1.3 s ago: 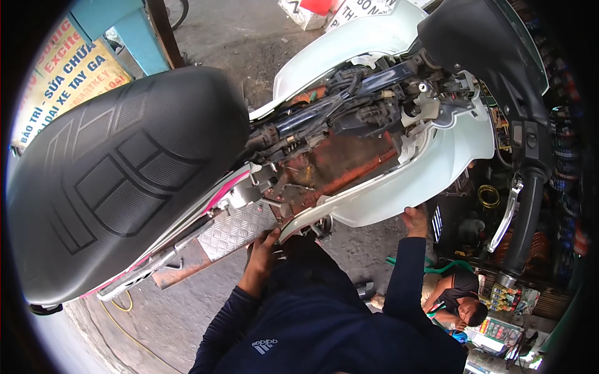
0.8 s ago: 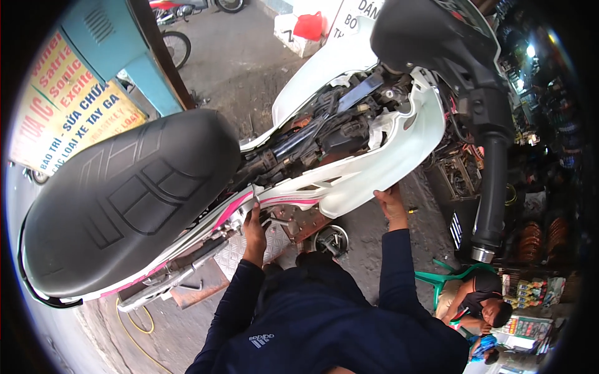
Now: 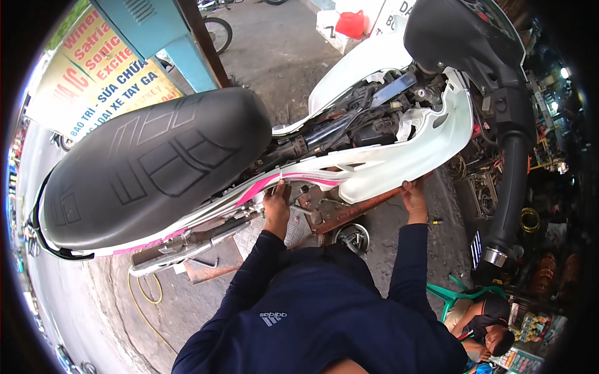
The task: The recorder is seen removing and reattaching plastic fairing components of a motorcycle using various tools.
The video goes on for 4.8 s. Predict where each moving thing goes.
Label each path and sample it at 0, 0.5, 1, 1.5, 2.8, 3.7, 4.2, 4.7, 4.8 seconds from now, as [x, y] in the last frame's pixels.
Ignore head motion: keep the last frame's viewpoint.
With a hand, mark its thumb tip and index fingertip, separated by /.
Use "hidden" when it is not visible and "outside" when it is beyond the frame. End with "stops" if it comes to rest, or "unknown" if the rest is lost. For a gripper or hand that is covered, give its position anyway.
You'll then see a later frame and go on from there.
white side fairing panel with pink stripe: [398, 163] [399, 161] [393, 162] [393, 148] [421, 142] [377, 165] [376, 168] [370, 168] [368, 170]
left hand: [281, 181]/[279, 180] [285, 182]/[284, 178] [281, 183]/[278, 178] [282, 174]/[288, 175] [426, 137]/[394, 113] [260, 210]/[257, 204] [272, 191]/[274, 194] [271, 181]/[270, 188] [266, 180]/[265, 186]
right hand: [405, 183]/[413, 161] [406, 181]/[413, 166] [426, 169]/[418, 157] [435, 131]/[426, 126] [427, 137]/[416, 134] [431, 133]/[419, 129] [435, 128]/[422, 130] stops

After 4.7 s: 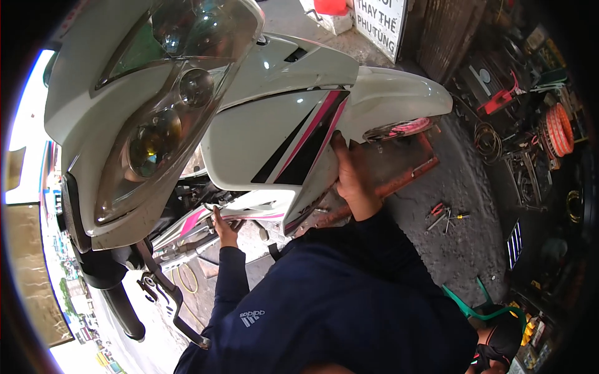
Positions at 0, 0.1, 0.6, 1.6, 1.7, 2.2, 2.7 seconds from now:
white side fairing panel with pink stripe: [285, 189] [286, 191] [288, 180] [345, 163] [298, 175] [319, 172] [320, 168]
left hand: [214, 207]/[226, 208] [211, 206]/[222, 206] [205, 201]/[219, 200] [223, 204]/[225, 202] [220, 210]/[223, 207] [233, 199]/[237, 196] [231, 211]/[235, 205]
right hand: [338, 132]/[327, 131] [336, 132]/[325, 132] [335, 124]/[322, 124] [376, 121]/[365, 113] [384, 153]/[372, 144] [349, 215]/[355, 213] [327, 259]/[335, 255]

